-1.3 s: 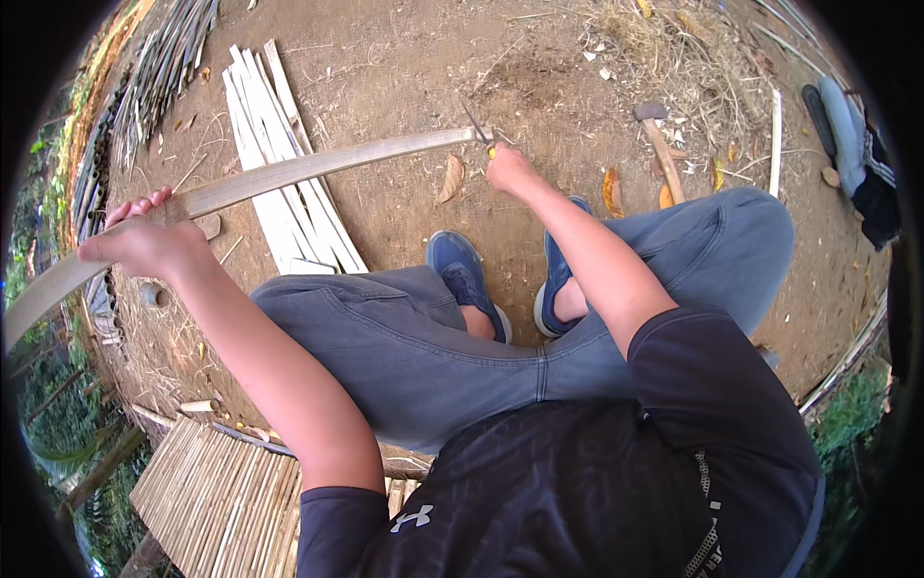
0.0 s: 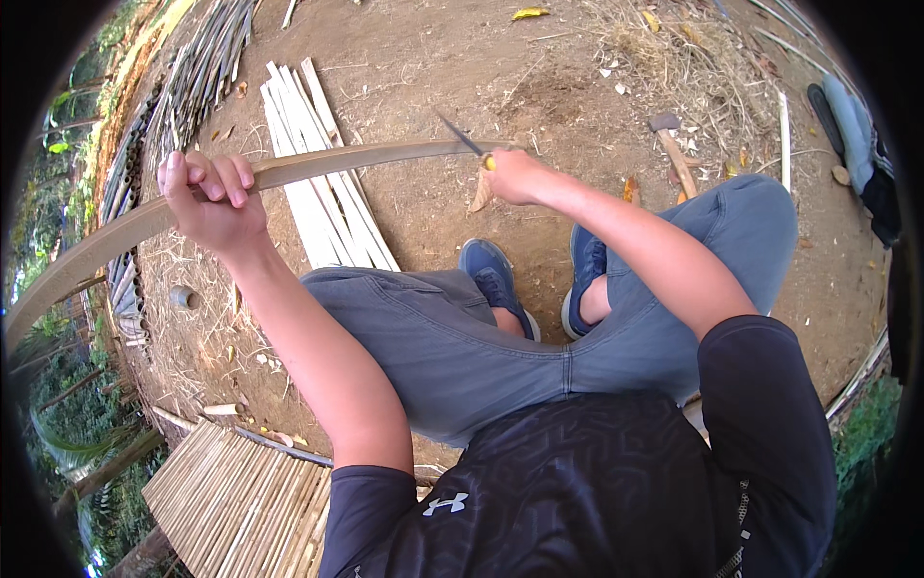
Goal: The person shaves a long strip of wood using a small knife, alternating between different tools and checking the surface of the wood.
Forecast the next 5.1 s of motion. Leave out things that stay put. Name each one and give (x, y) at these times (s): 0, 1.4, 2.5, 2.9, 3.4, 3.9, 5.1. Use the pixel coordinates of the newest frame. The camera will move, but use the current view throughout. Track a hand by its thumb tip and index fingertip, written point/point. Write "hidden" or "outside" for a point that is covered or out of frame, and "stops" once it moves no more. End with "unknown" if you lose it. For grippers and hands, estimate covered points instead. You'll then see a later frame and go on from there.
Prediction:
long bamboo strip: (282, 171) (287, 187) (309, 179) (310, 177) (303, 190) (300, 188) (282, 187)
small knife with yellow handle: (471, 144) (438, 152) (500, 151) (506, 151) (483, 151) (478, 147) (480, 129)
left hand: (163, 175)/(186, 193) (172, 176)/(188, 208) (172, 198)/(181, 235) (175, 193)/(186, 230) (173, 198)/(185, 235) (173, 200)/(186, 238) (134, 236)/(185, 177)
right hand: (477, 178)/(483, 173) (498, 179)/(491, 164) (518, 180)/(515, 171) (526, 183)/(522, 173) (520, 175)/(519, 167) (524, 173)/(519, 162) (497, 168)/(501, 151)

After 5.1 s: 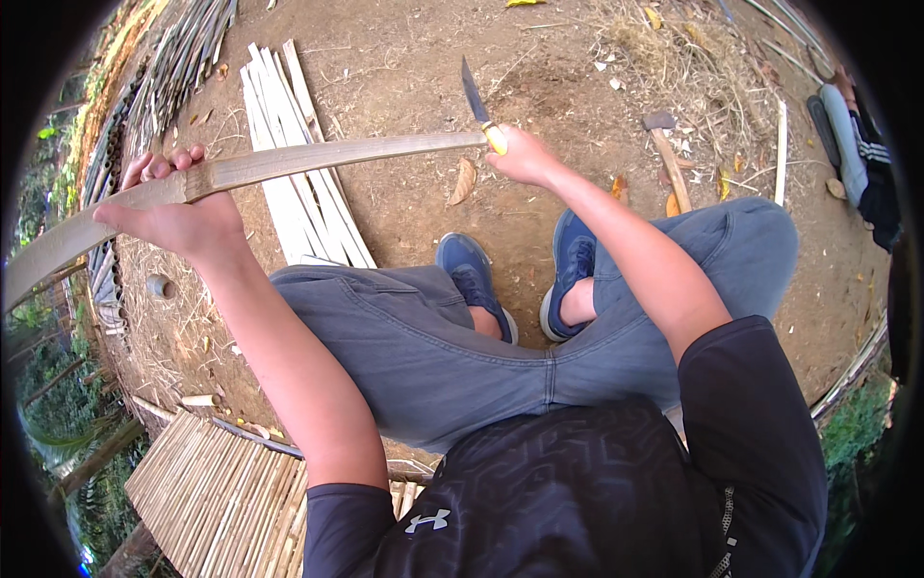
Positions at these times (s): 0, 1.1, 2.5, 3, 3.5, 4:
long bamboo strip: (260, 166) (249, 148) (273, 124) (291, 137) stops
small knife with yellow handle: (481, 113) (464, 81) (464, 118) (458, 120) (460, 123) (450, 124)
left hand: (99, 225)/(153, 157) (105, 238)/(155, 145) (117, 184)/(170, 121) (163, 124)/(173, 148) (182, 130)/(167, 142) (185, 130)/(165, 140)
right hand: (495, 155)/(500, 138) (458, 130)/(474, 110) (482, 145)/(495, 151) (489, 162)/(491, 147) stops

